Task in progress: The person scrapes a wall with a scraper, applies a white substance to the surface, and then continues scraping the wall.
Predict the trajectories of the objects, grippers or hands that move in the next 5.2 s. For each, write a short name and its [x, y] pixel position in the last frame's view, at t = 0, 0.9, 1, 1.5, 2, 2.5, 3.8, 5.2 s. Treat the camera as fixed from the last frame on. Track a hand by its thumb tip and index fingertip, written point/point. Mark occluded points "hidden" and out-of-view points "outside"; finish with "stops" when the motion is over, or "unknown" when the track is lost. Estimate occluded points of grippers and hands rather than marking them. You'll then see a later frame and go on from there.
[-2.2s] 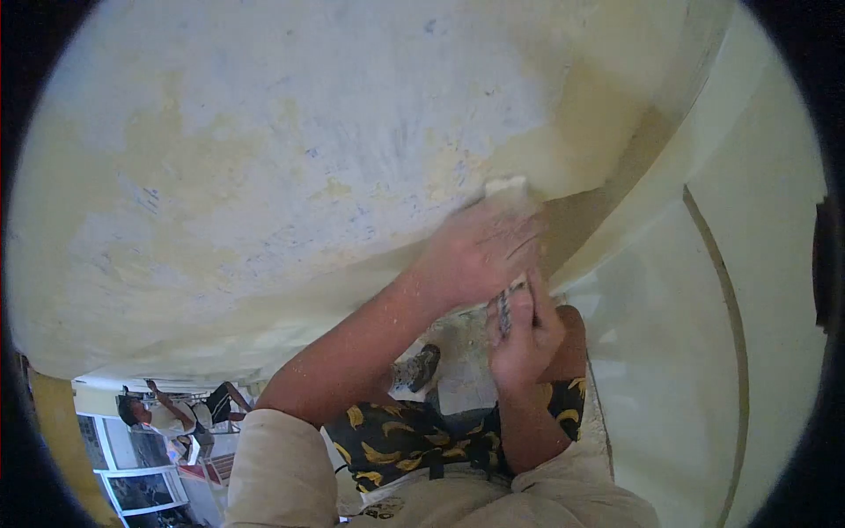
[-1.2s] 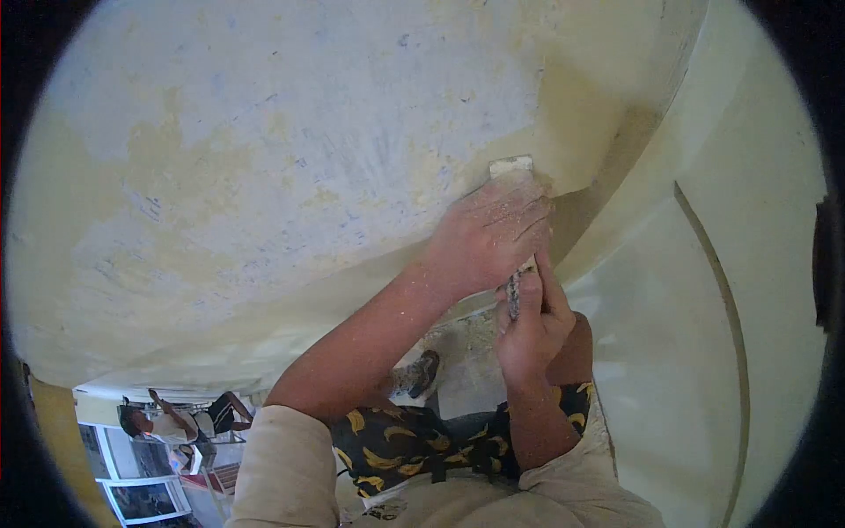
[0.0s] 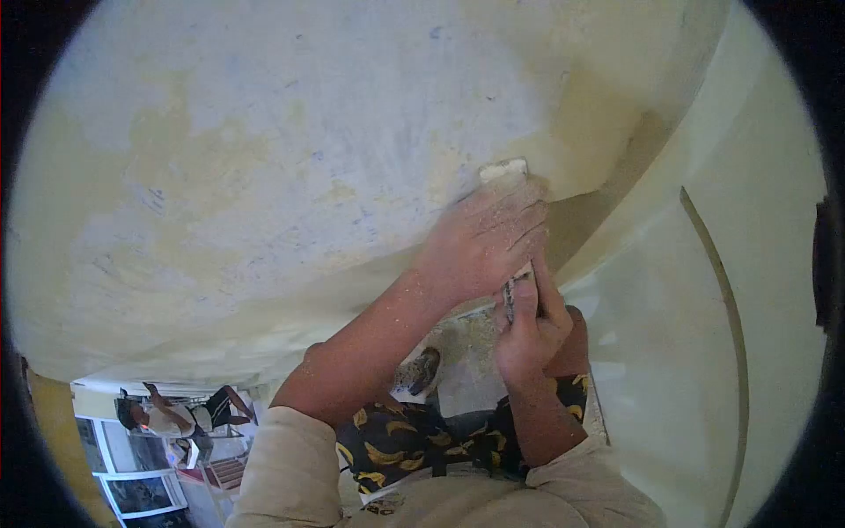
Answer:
paint-crusted scraper: [510, 240] [503, 251] [508, 245] [531, 302] [540, 314] [567, 258] [447, 284] [462, 264]
left hand: [522, 248]/[536, 233] [517, 250]/[529, 238] [521, 246]/[532, 232] [507, 307]/[522, 283] [520, 291]/[523, 290] [508, 316]/[500, 305] [447, 323]/[437, 314] [440, 331]/[431, 323]
right hand: [519, 283]/[525, 253] [512, 281]/[518, 254] [517, 276]/[522, 249] [533, 329]/[526, 310] [533, 336]/[549, 304] [549, 280]/[572, 234] [428, 288]/[454, 239] [441, 273]/[466, 214]

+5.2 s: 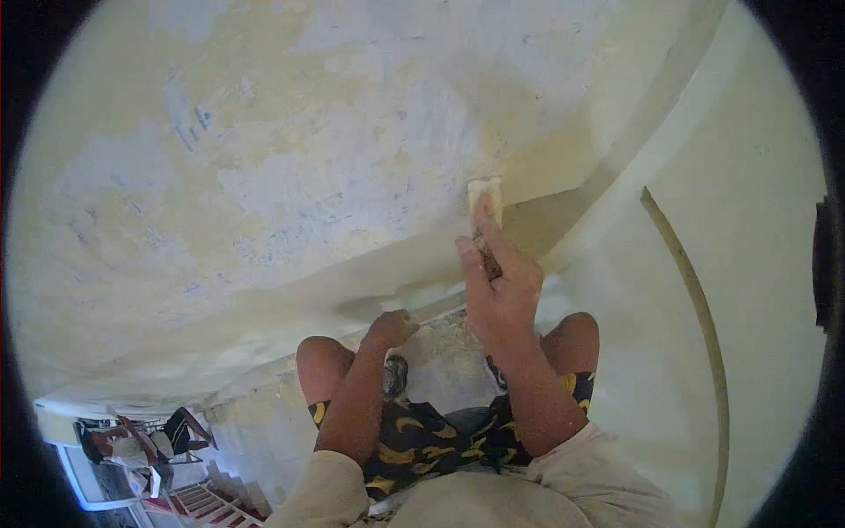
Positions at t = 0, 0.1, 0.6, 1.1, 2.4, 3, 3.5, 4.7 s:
paint-crusted scraper: [487, 230] [516, 192] [516, 191] [548, 176] [497, 238] [538, 205] [600, 116] [645, 178]
left hand: [418, 324]/[407, 319] [418, 323]/[407, 317] [416, 328]/[406, 318] [421, 329]/[410, 321] [419, 329]/[406, 323] [412, 333]/[405, 322] [418, 329]/[407, 322] [631, 160]/[662, 124]
right hand: [469, 238]/[491, 191] [482, 213]/[506, 164] [500, 199]/[521, 147] [516, 194]/[539, 146] [479, 242]/[502, 200] [523, 206]/[542, 172] [575, 125]/[594, 86] [626, 240]/[656, 174]

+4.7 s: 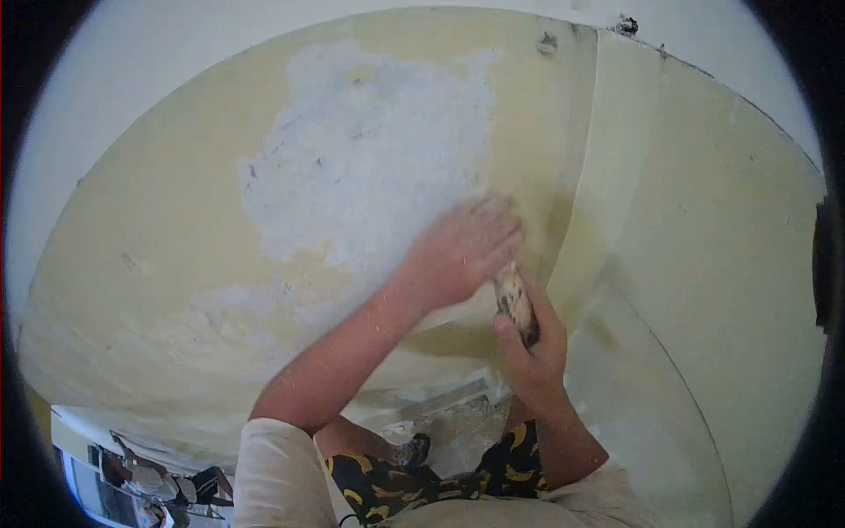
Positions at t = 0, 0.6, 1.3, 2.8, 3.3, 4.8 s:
paint-crusted scraper: [508, 277] [498, 165] [521, 107] [520, 112] [523, 104] [530, 91]
left hand: [498, 269]/[518, 238] [520, 142]/[518, 121] [530, 88]/[530, 71] [530, 100]/[526, 79] [532, 92]/[529, 71] [543, 77]/[531, 62]
right hand: [498, 317]/[520, 272] [503, 184]/[522, 144] [531, 131]/[542, 91] [526, 142]/[542, 104] [533, 133]/[545, 91] [539, 116]/[553, 76]

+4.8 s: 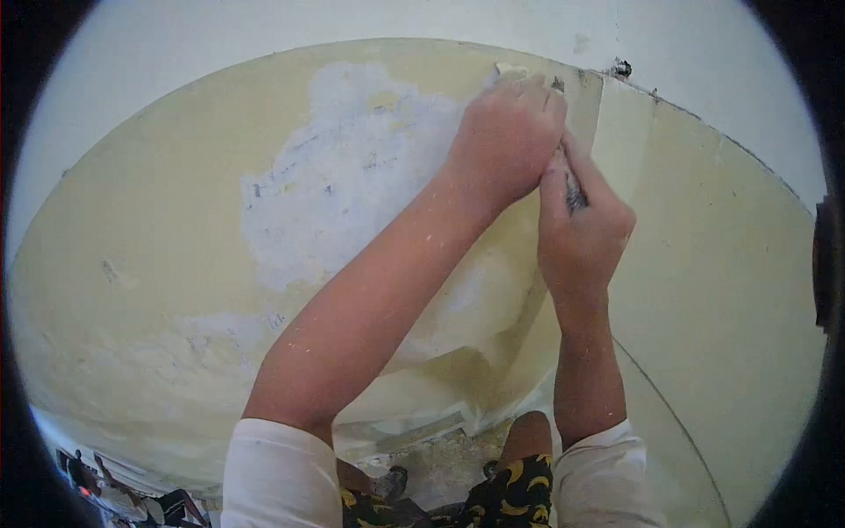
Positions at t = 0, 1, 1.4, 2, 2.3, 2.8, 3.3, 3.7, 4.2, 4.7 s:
paint-crusted scraper: [547, 139] [558, 154] [563, 152] [563, 167] [559, 173] [569, 143] [552, 189] [559, 171] [539, 204] [545, 204]
left hand: [556, 126]/[548, 112] [564, 143]/[557, 130] [568, 146]/[563, 132] [564, 154]/[560, 143] [564, 158]/[558, 146] [565, 146]/[562, 135] [558, 170]/[559, 152] [558, 169]/[558, 154] [544, 184]/[549, 167] [549, 184]/[550, 167]
right hand: [555, 163]/[568, 127] [567, 173]/[578, 145] [570, 179]/[582, 148] [566, 188]/[578, 158] [565, 190]/[577, 159] [574, 172]/[583, 144] [555, 214]/[568, 182] [561, 201]/[572, 172] [539, 230]/[553, 199] [547, 223]/[560, 193]

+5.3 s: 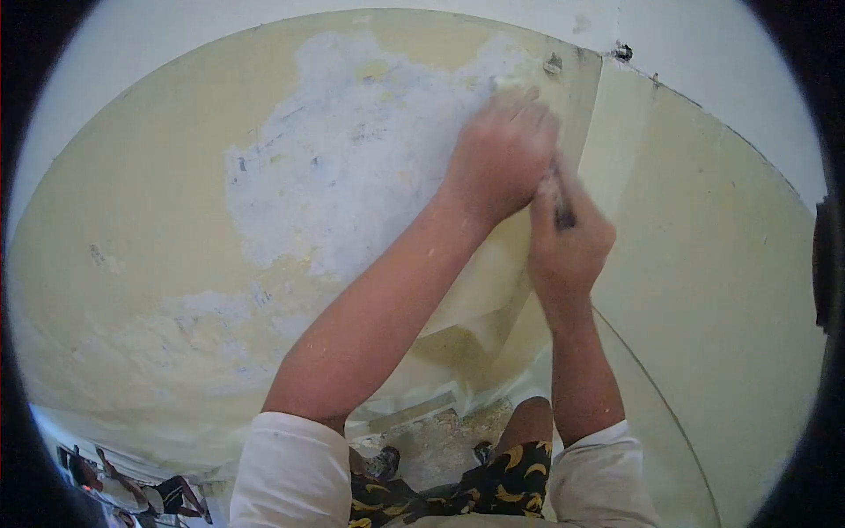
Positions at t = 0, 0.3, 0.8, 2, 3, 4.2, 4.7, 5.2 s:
paint-crusted scraper: [540, 154] [503, 139] [503, 142] [510, 136] [537, 111] [526, 121] [515, 128] [537, 100]
left hand: [539, 144]/[541, 125] [505, 119]/[511, 99] [507, 124]/[508, 104] [521, 109]/[516, 92] [543, 95]/[535, 79] [536, 103]/[529, 85] [521, 108]/[523, 82] [532, 93]/[539, 67]
right hand: [537, 186]/[553, 152] [507, 179]/[520, 133] [502, 173]/[517, 130] [515, 157]/[530, 116] [543, 132]/[558, 98] [534, 138]/[549, 96] [519, 153]/[535, 109] [539, 127]/[555, 92]

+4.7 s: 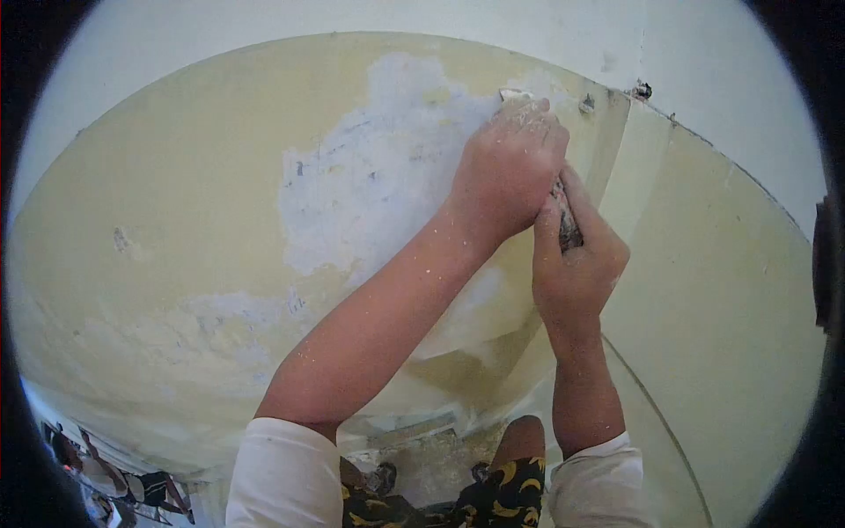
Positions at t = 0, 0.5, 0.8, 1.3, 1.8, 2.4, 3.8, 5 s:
paint-crusted scraper: [547, 172] [567, 145] [550, 265] [495, 408] [424, 410] [450, 423] [461, 366] [447, 361]
left hand: [552, 152]/[556, 127] [562, 136]/[570, 112] [550, 262]/[563, 239] [483, 411]/[482, 395] [427, 400]/[421, 396] [450, 416]/[448, 414] [463, 334]/[467, 348] [451, 328]/[456, 346]
right hand: [549, 196]/[567, 156] [569, 172]/[585, 138] [543, 293]/[551, 267] [494, 432]/[494, 416] [475, 426]/[484, 410] [467, 437]/[466, 426] [472, 363]/[455, 364] [452, 366]/[435, 377]

